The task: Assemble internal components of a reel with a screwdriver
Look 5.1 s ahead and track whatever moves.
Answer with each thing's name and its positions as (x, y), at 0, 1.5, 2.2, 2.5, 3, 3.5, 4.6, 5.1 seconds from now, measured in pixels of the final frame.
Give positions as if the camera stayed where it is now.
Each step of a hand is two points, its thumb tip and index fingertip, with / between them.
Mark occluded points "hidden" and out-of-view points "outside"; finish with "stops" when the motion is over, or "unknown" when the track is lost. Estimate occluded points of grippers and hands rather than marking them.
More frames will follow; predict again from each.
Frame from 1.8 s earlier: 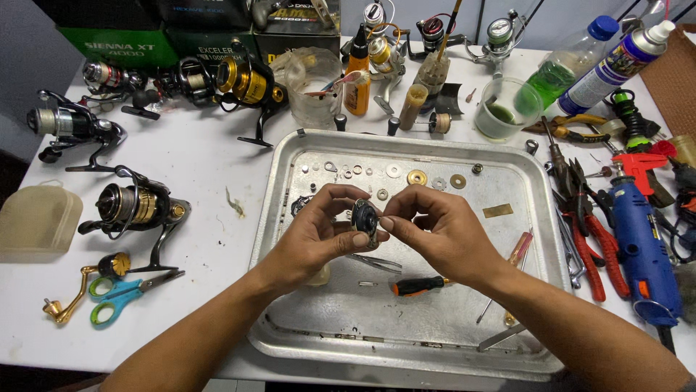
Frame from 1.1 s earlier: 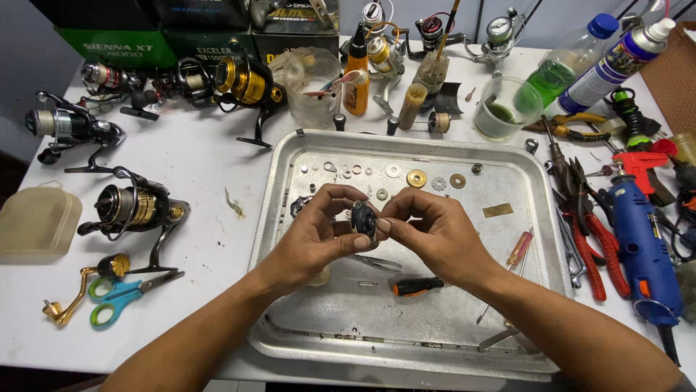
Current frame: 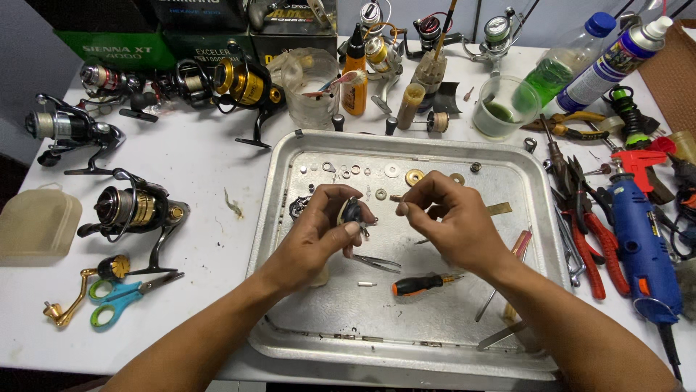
black and gold reel side plate: (351, 216) (320, 200) (350, 225) (355, 229) (354, 230) (356, 234) (345, 221) (340, 226)
metal tweezers: (376, 262) (368, 258) (403, 231) (404, 238) (397, 250) (397, 252) (383, 247) (383, 247)
small metal pin: (368, 283) (368, 283) (368, 283) (368, 283) (368, 283) (368, 283) hidden (387, 233)
left hand: (354, 226)/(359, 196) (325, 226)/(332, 176) (353, 251)/(369, 203) (359, 251)/(372, 206) (361, 249)/(370, 206) (363, 252)/(377, 212) (347, 242)/(361, 202) (362, 246)/(361, 204)
right hand: (403, 208)/(405, 203) (384, 264)/(388, 254) (392, 241)/(394, 227) (387, 243)/(389, 233) (382, 248)/(379, 243) (382, 250)/(378, 248) (370, 291)/(365, 281) (399, 229)/(394, 220)

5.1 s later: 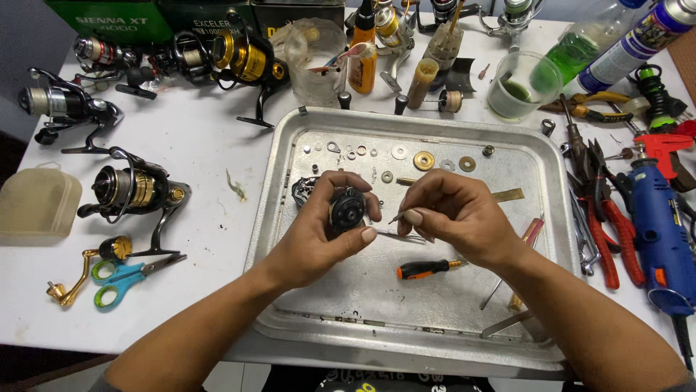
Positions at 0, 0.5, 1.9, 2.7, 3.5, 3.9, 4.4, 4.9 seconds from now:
black and gold reel side plate: (346, 210) (341, 214) (360, 219) (350, 217) (356, 223) stops
small metal pin: (396, 219) (379, 224) (373, 225) stops
left hand: (369, 232)/(368, 187) (372, 223)/(363, 196) (365, 228)/(373, 200) (359, 231)/(361, 199) (372, 234)/(373, 209) (377, 241)/(373, 218) (363, 231)/(361, 209) (365, 236)/(365, 218)
right hand: (408, 214)/(403, 205) (388, 226)/(385, 224) (382, 220)/(374, 224) (382, 220)/(376, 220) (380, 221)/(371, 228) (383, 221)/(374, 227) (382, 221)/(377, 226) (381, 224)/(374, 233)

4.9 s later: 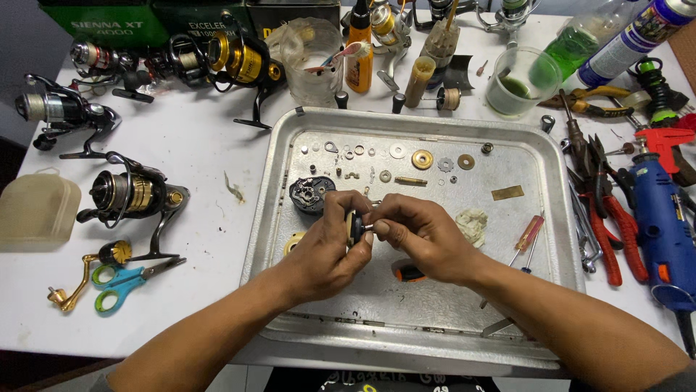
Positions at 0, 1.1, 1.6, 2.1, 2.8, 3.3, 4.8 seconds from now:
black and gold reel side plate: (353, 228) (353, 226) (352, 227) (354, 226) (346, 222) (313, 197) (234, 166)
small metal pin: (369, 226) (370, 225) (369, 227) (369, 227) (378, 221) (363, 257) (359, 262)
left hand: (363, 236)/(362, 219) (362, 239)/(360, 217) (362, 236)/(360, 214) (363, 236)/(362, 217) (356, 232)/(353, 211) (324, 216)/(317, 176) (221, 114)/(238, 119)
right hand: (379, 224)/(372, 233) (384, 218)/(377, 227) (379, 224)/(378, 229) (380, 221)/(374, 233) (388, 211)/(383, 223) (369, 255)/(373, 250) (283, 167)/(290, 166)

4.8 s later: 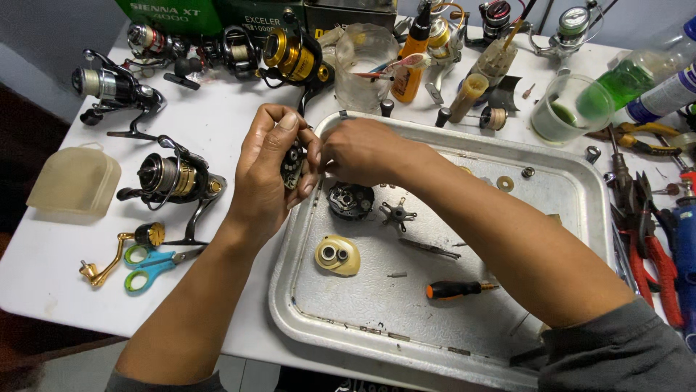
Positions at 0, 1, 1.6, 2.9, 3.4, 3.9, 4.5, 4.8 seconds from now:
black and gold reel side plate: (293, 166) (298, 166) (331, 181) (361, 207) (363, 209) stops
left hand: (290, 114)/(301, 120) (294, 115)/(308, 123) (363, 169)/(372, 160) (355, 174)/(388, 173) (353, 176)/(389, 166) (359, 180)/(391, 167) (357, 176)/(377, 169) (362, 182)/(379, 172)
right hand: (325, 170)/(331, 169) (324, 182)/(328, 173) (365, 158)/(366, 152) (389, 194)/(384, 197) (378, 201)/(378, 203) stops

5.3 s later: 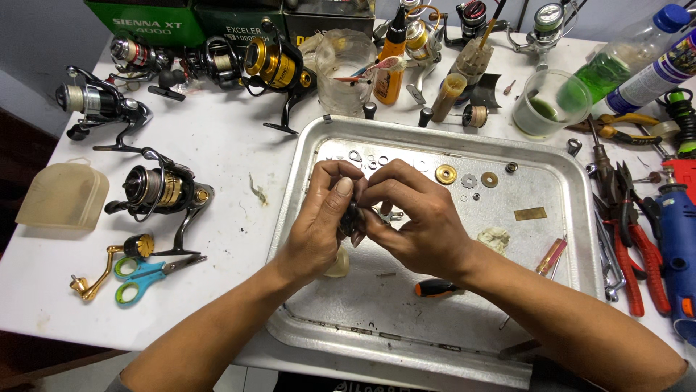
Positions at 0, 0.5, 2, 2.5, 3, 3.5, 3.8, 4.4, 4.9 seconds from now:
black and gold reel side plate: (349, 216) (349, 211) (354, 212) (328, 196) (262, 155) (262, 157) (263, 157) (321, 195) (340, 206)
left hand: (343, 181)/(357, 171) (343, 175)/(356, 179) (352, 175)/(357, 183) (347, 186)/(338, 168) (273, 145)/(257, 126) (275, 147)/(262, 127) (272, 146)/(261, 125) (314, 164)/(315, 150) (343, 181)/(352, 169)
right hand: (359, 206)/(359, 206) (364, 203)/(363, 200) (364, 206)/(366, 204) (375, 185)/(377, 181) (306, 185)/(314, 183) (301, 193)/(307, 182) (298, 192)/(305, 179) (332, 190)/(336, 178) (392, 164)/(397, 162)

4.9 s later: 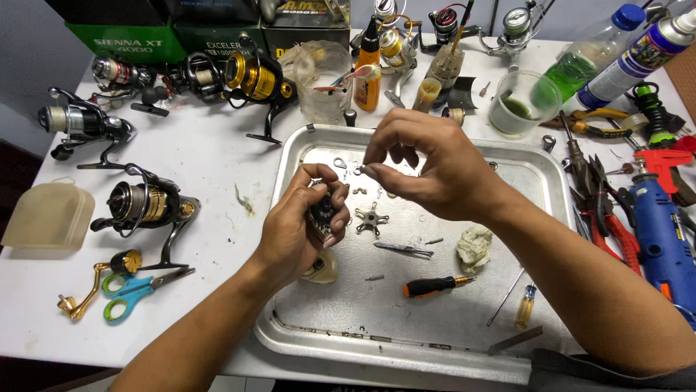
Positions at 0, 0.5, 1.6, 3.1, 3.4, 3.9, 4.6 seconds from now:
black and gold reel side plate: (322, 210) (320, 203) (341, 223) (352, 220) (357, 221) (366, 235) (360, 245)
black and orange screwdriver: (433, 285) (433, 285) (433, 285) (490, 267) (562, 211) (554, 206) (554, 206)
crumpled off-white rag: (474, 247) (474, 247) (474, 247) (474, 247) (474, 247) (493, 247) (533, 239)
left hand: (324, 186)/(332, 174) (330, 211)/(330, 171) (333, 240)/(360, 174) (362, 233)/(375, 200) (365, 235)/(379, 204) (372, 259)/(387, 224) (362, 270)/(374, 228)
right hand: (367, 166)/(372, 164) (447, 162)/(447, 156) (379, 236)/(363, 195) (487, 285)/(487, 272) (553, 220)/(553, 201) (482, 271)/(477, 231) (392, 276)/(391, 274)

